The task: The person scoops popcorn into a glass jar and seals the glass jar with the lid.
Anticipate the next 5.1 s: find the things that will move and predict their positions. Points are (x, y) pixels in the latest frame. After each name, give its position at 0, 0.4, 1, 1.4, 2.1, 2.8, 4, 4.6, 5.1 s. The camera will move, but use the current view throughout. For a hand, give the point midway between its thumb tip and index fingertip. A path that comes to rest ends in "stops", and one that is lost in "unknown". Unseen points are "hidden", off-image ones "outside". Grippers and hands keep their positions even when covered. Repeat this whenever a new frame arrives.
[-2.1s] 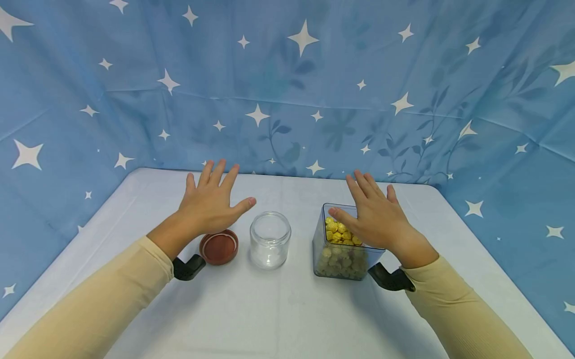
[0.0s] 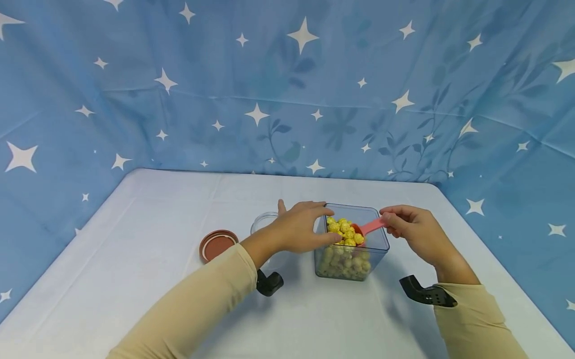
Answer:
pink plastic scoop: (363, 229) (364, 226) (367, 225) (369, 224) (372, 223) (377, 219) (346, 207) (318, 207) (307, 211)
left hand: (343, 225) (341, 227) (341, 225) (342, 224) (341, 222) (341, 222) (304, 213) (284, 221) (284, 225)
right hand: (386, 215) (394, 213) (401, 216) (403, 216) (405, 216) (411, 213) (387, 199) (360, 195) (347, 197)

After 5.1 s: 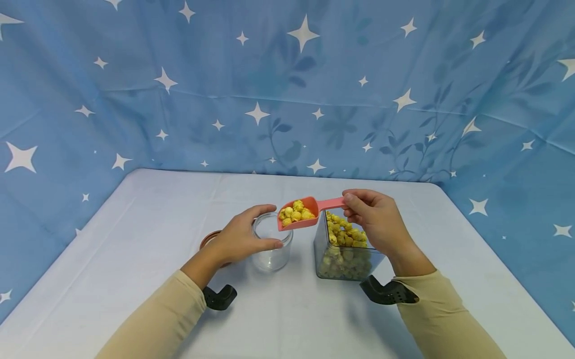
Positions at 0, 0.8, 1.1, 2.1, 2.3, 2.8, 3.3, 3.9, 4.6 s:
pink plastic scoop: (308, 210) (304, 213) (304, 214) (338, 209) (354, 209) (380, 211) (382, 211) (368, 218) (359, 225)
left hand: (285, 225) (285, 226) (284, 226) (285, 222) (289, 219) (307, 213) (337, 219) (341, 224) (341, 223)
right hand: (349, 196) (340, 197) (340, 198) (379, 195) (398, 196) (426, 198) (423, 194) (398, 202) (387, 211)

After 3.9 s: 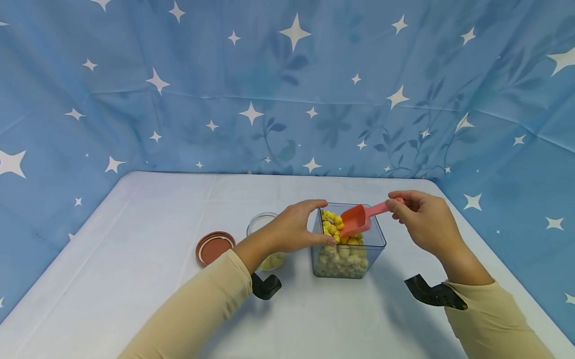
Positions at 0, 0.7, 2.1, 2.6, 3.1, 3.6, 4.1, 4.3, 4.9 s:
pink plastic scoop: (364, 216) (354, 223) (366, 212) (362, 208) (337, 201) (317, 202) (308, 206) (305, 209) (302, 212)
right hand: (393, 200) (383, 209) (404, 204) (401, 200) (377, 190) (355, 188) (345, 189) (342, 191) (337, 192)

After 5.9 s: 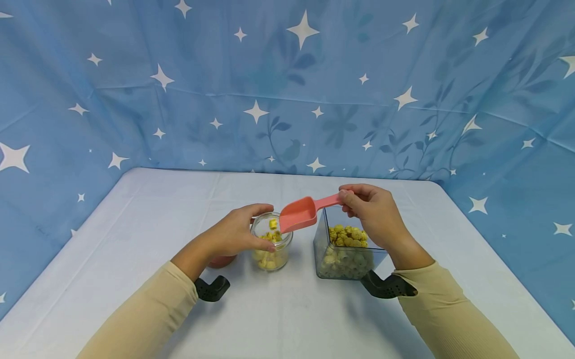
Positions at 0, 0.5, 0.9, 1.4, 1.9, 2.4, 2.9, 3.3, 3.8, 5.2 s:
pink plastic scoop: (307, 211) (310, 210) (334, 207) (377, 208) (381, 211) (381, 215) (375, 224) (364, 227) (356, 225) (358, 221)
left hand: (280, 228) (280, 227) (289, 219) (319, 210) (340, 219) stops
right hand: (343, 192) (349, 191) (373, 190) (421, 193) (422, 194) (410, 196) (392, 204) (387, 208) (385, 210) (391, 211)

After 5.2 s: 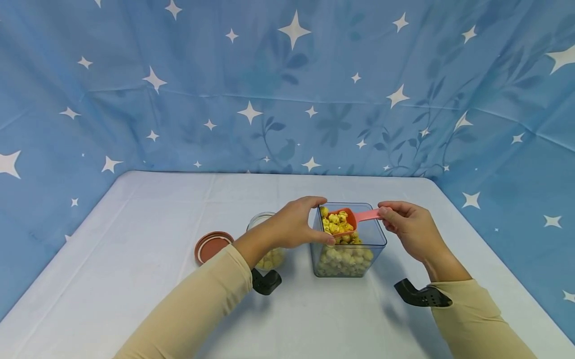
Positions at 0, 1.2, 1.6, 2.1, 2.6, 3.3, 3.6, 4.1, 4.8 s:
pink plastic scoop: (352, 219) (363, 214) (367, 210) (356, 202) (333, 200) (313, 206) (310, 207) (304, 212) (302, 212)
right hand: (384, 208) (399, 205) (405, 201) (395, 194) (373, 188) (350, 190) (347, 190) (341, 192) (338, 193)

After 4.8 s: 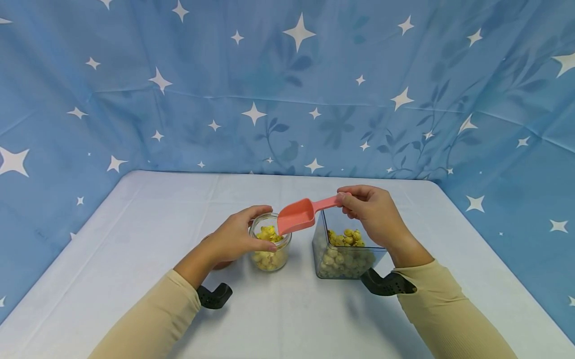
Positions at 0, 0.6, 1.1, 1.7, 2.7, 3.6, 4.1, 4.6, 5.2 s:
pink plastic scoop: (305, 212) (307, 213) (321, 208) (367, 207) (372, 220) (352, 232) stops
left hand: (279, 228) (280, 228) (282, 222) (309, 212) (341, 221) (341, 222) unknown
right hand: (342, 194) (343, 194) (360, 191) (409, 189) (403, 196) (375, 217) (377, 219) stops

